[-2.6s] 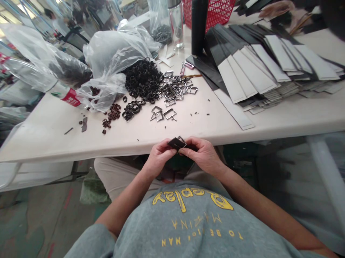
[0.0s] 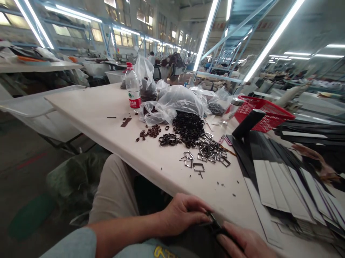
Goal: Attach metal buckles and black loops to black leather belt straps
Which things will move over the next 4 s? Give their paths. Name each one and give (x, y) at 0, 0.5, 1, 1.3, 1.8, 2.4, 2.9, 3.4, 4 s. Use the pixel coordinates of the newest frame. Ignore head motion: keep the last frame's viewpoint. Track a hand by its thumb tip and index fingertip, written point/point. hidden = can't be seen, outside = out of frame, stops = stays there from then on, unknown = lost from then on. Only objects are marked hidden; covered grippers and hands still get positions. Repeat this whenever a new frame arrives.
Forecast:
black leather belt strap: (217, 226) (218, 235) (218, 165) (220, 174) (231, 174) (228, 170) (226, 169) (225, 169) (223, 168)
metal buckle: (212, 217) (214, 226) (200, 187) (208, 196) (223, 199) (220, 201) (218, 200) (217, 199) hidden
left hand: (213, 223)/(212, 212) (211, 237)/(216, 237) (203, 194)/(201, 194) (211, 205)/(208, 205) (224, 209)/(221, 207) (171, 145)/(172, 145) (178, 154)/(177, 154) (173, 150)/(175, 152) (204, 173)/(198, 171)

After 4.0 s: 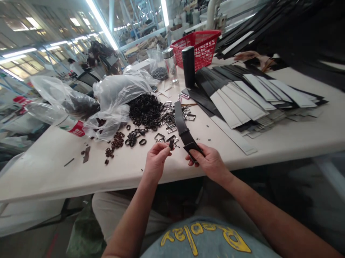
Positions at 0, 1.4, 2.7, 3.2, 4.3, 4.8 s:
black leather belt strap: (183, 129) (179, 132) (179, 142) (167, 135) (182, 135) (183, 134)
black belt loop: (171, 145) (187, 148) (186, 148) hidden (192, 145) (192, 144)
left hand: (170, 147)/(167, 149) (188, 154)/(186, 147) (175, 134)/(184, 137) (190, 143)/(196, 144) (190, 147)/(195, 139) (194, 148)/(198, 141)

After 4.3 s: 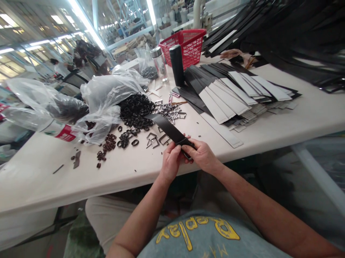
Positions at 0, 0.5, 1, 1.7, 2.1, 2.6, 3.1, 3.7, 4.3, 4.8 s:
black leather belt strap: (172, 133) (172, 132) (172, 129) (170, 129) (172, 130) (184, 123) (329, 50) hidden hidden hidden
black belt loop: (182, 142) (182, 141) (182, 138) (180, 140) (184, 141) (195, 137) hidden hidden hidden hidden
black leather belt strap: (206, 117) (206, 117) (206, 117) (206, 117) (206, 117) (206, 117) (206, 117) (207, 118) (207, 111) (205, 139)
left hand: (180, 144)/(185, 136) (184, 145)/(187, 138) (180, 143)/(183, 144) (173, 138)/(176, 142) (180, 142)/(180, 143) (187, 151)/(188, 149) (186, 149)/(191, 147) (186, 150)/(191, 148) (191, 149)/(194, 145) (179, 117)/(185, 118)
right hand: (180, 147)/(183, 150) (181, 148)/(183, 151) (180, 146)/(182, 148) (180, 145)/(182, 150) (181, 147)/(181, 149) (195, 139)/(195, 141) (314, 56)/(303, 65) (230, 136)/(234, 136) (231, 127)/(229, 128) (238, 166)/(233, 166)

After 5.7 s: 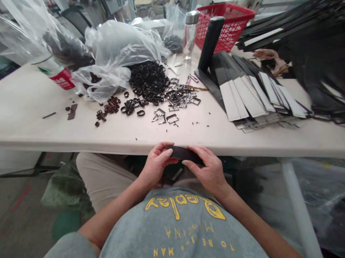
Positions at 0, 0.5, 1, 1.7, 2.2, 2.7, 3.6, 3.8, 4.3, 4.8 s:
black leather belt strap: (183, 153) (184, 157) (189, 158) (188, 154) (194, 153) (199, 153) (188, 141) (189, 143) (190, 144) (187, 145)
metal buckle: hidden hidden hidden hidden (160, 115) (160, 111) (186, 129) (187, 131) (191, 140) (190, 143)
left hand: (174, 149)/(172, 145) (179, 158)/(178, 148) (176, 154)/(180, 156) (183, 148)/(184, 154) (163, 117)/(168, 113) (160, 116)/(161, 112) (185, 133)/(186, 128) (185, 135)/(188, 133) (187, 140)/(184, 127) (193, 148)/(185, 131)
right hand: (184, 160)/(186, 147) (185, 159)/(187, 163) (189, 158)/(189, 161) (186, 157)/(185, 150) (195, 155)/(193, 155) (196, 155)/(196, 159) (186, 142)/(187, 147) (185, 143)/(186, 148) (188, 145)/(187, 145) (189, 148)/(188, 147)

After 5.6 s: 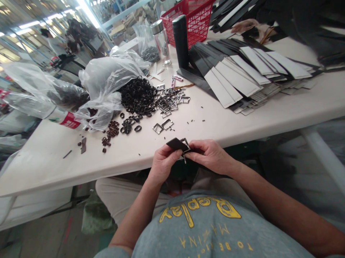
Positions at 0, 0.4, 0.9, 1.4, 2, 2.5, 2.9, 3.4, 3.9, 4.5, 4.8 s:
black leather belt strap: (180, 145) (182, 146) (178, 144) (178, 147) (188, 153) (187, 156) (191, 156) (219, 161) (193, 115) (202, 103) (213, 86)
metal buckle: (185, 146) (189, 145) (182, 140) (180, 142) (187, 143) (184, 145) (174, 146) (199, 173) (194, 136) (204, 132) (213, 120)
left hand: (182, 151)/(181, 146) (186, 154)/(186, 147) (178, 143)/(178, 139) (174, 142)/(174, 135) (183, 153)/(193, 145) (185, 148)/(189, 144) (174, 146)/(173, 145) (198, 176)/(205, 181) (199, 141)/(200, 141) (211, 135)/(210, 136) (178, 128)/(178, 128)
right hand: (186, 154)/(186, 158) (183, 153)/(183, 156) (186, 156)/(188, 163) (186, 159)/(188, 166) (187, 154)/(191, 165) (187, 154)/(193, 166) (195, 160)/(202, 169) (222, 153)/(241, 154) (196, 147)/(190, 140) (203, 123)/(199, 128) (213, 106)/(211, 112)

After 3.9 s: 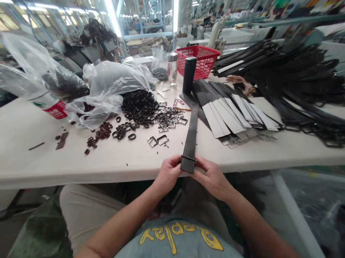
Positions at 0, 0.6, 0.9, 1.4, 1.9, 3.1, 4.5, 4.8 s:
black leather belt strap: (191, 138) (200, 130) (211, 119) (202, 120) (197, 122) (203, 126) (189, 133) (191, 133)
metal buckle: (188, 158) (197, 156) (207, 148) (202, 148) hidden hidden hidden hidden
black belt loop: hidden hidden hidden hidden (177, 132) (195, 142) (189, 144) (195, 144)
left hand: (192, 164)/(193, 164) (204, 161)/(202, 161) (175, 147)/(174, 146) (147, 129)/(149, 128) (176, 131)/(173, 132) (196, 141)/(192, 139) (191, 140)/(192, 139) (194, 145)/(193, 141)
right hand: (188, 169)/(183, 161) (198, 148)/(193, 151) (209, 135)/(205, 139) (200, 138)/(201, 142) (197, 142)/(200, 146) (207, 139)/(203, 141) (191, 147)/(195, 152) (193, 146)/(196, 150)

